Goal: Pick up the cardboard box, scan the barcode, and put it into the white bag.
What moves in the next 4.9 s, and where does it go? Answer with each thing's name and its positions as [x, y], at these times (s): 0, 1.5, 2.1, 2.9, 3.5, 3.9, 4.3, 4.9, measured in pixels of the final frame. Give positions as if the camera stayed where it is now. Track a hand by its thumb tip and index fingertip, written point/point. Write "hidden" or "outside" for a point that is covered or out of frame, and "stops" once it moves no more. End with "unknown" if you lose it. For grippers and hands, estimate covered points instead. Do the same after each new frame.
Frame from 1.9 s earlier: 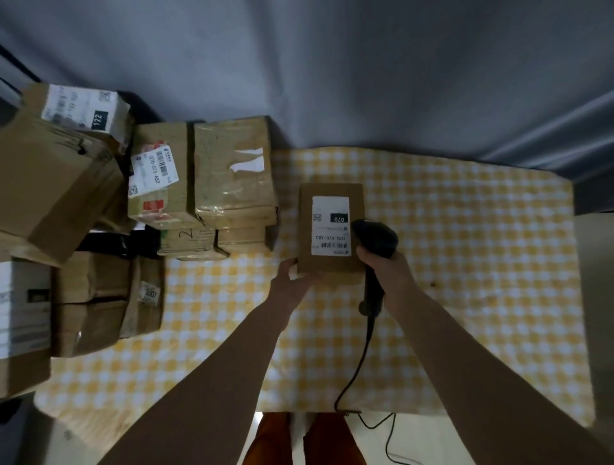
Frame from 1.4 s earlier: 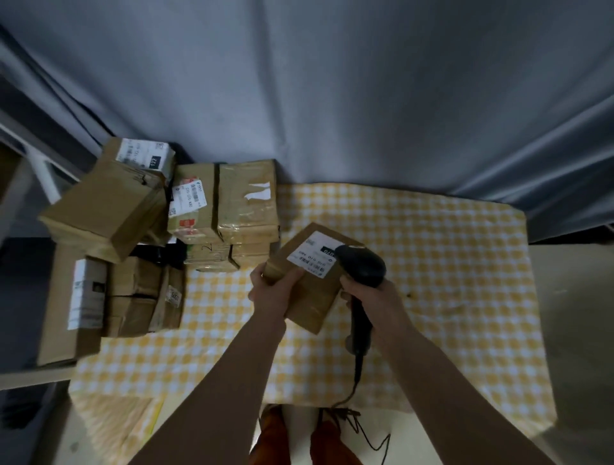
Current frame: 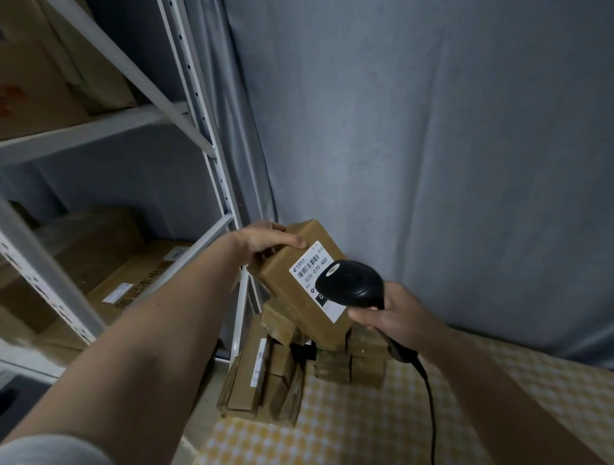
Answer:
black handheld barcode scanner: [358, 295] [506, 340] outside hidden hidden hidden hidden hidden
brown cardboard box with 070 label: [307, 283] [453, 326] [559, 394] outside hidden hidden hidden hidden
left hand: [312, 249]/[297, 238] [450, 335]/[424, 332] [529, 358]/[549, 389] outside unknown
right hand: [348, 315]/[347, 304] [482, 343]/[485, 330] outside unknown

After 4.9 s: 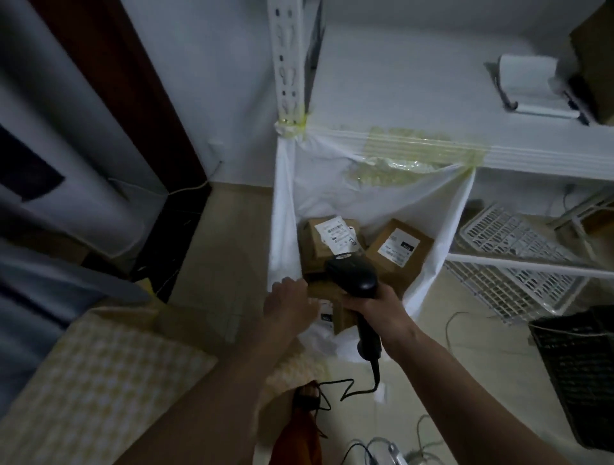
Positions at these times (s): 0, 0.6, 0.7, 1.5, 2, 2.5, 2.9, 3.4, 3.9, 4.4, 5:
black handheld barcode scanner: [357, 287] outside outside hidden hidden hidden hidden hidden hidden hidden hidden
left hand: [317, 298]/[303, 287] outside outside unknown
right hand: [340, 302]/[341, 288] outside outside unknown

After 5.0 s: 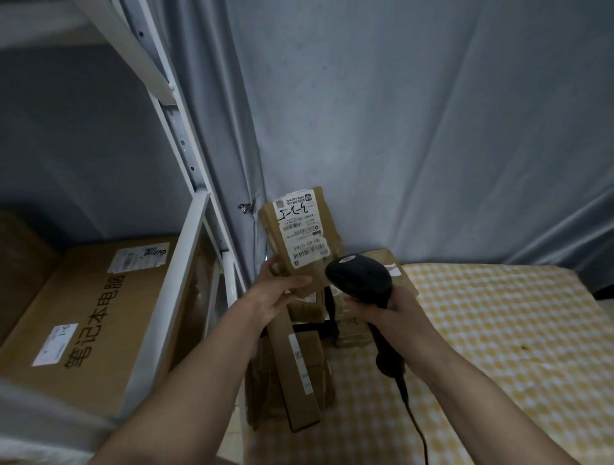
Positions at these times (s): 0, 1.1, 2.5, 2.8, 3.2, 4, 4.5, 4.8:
black handheld barcode scanner: [365, 290] [391, 300] outside outside outside outside outside outside
taped cardboard box with handwritten 3-2-5 label: [300, 240] [326, 242] outside outside outside outside outside outside
left hand: [313, 282]/[291, 254] [334, 281]/[321, 261] outside outside outside outside outside outside
right hand: [347, 299]/[348, 293] [372, 313]/[371, 296] outside outside outside outside outside outside

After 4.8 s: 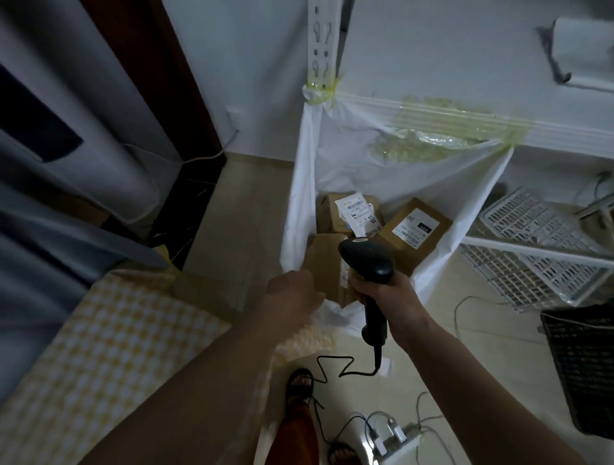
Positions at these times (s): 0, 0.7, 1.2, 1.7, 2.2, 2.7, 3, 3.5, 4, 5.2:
black handheld barcode scanner: [368, 271] outside outside hidden hidden hidden hidden hidden hidden hidden
left hand: [323, 291]/[308, 284] outside outside unknown
right hand: [353, 288]/[353, 279] outside outside unknown

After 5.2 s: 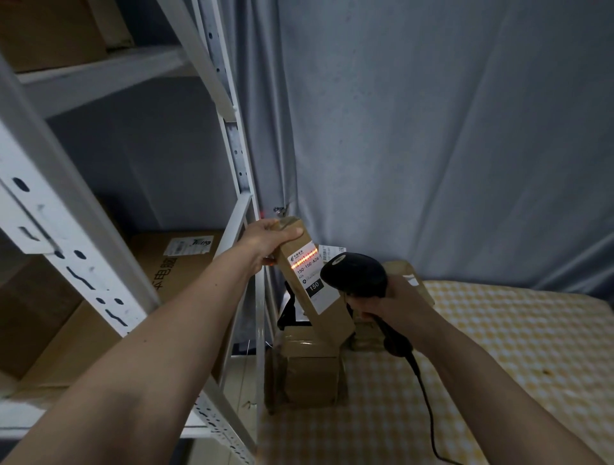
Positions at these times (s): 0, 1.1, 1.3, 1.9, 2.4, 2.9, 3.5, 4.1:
black handheld barcode scanner: [362, 283] [468, 326] [544, 352] outside outside outside outside outside
long narrow cardboard box with 150 label: [313, 281] [420, 303] [479, 317] outside outside outside outside outside
left hand: [302, 232]/[283, 224] [382, 289]/[374, 294] [442, 311]/[434, 313] outside outside outside outside outside
right hand: [348, 300]/[347, 290] [443, 337]/[450, 326] [513, 357]/[518, 353] outside outside outside outside outside

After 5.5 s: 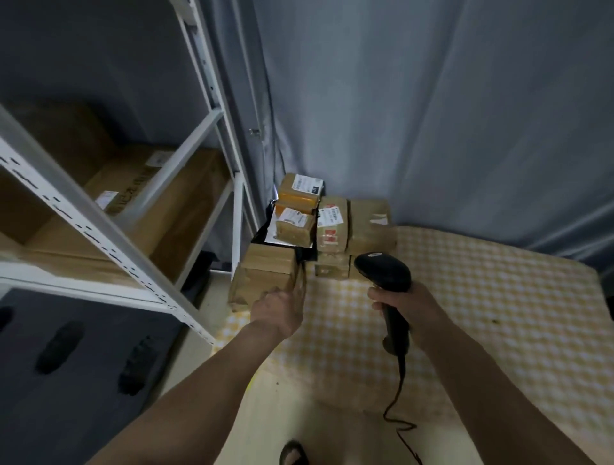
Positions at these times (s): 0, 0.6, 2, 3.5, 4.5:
black handheld barcode scanner: [387, 284] [383, 242] [408, 221] [424, 230] [430, 63]
wide taped cardboard box with torn sticker and 15H label: [371, 225] [371, 225] [376, 219] [380, 228] [375, 78]
left hand: [300, 310]/[294, 301] [310, 275]/[304, 271] [390, 230]/[372, 225] [380, 238]/[365, 231] [365, 109]/[347, 80]
right hand: [366, 293]/[371, 290] [368, 251]/[372, 254] [397, 222]/[399, 220] [414, 231]/[411, 229] [409, 75]/[409, 66]

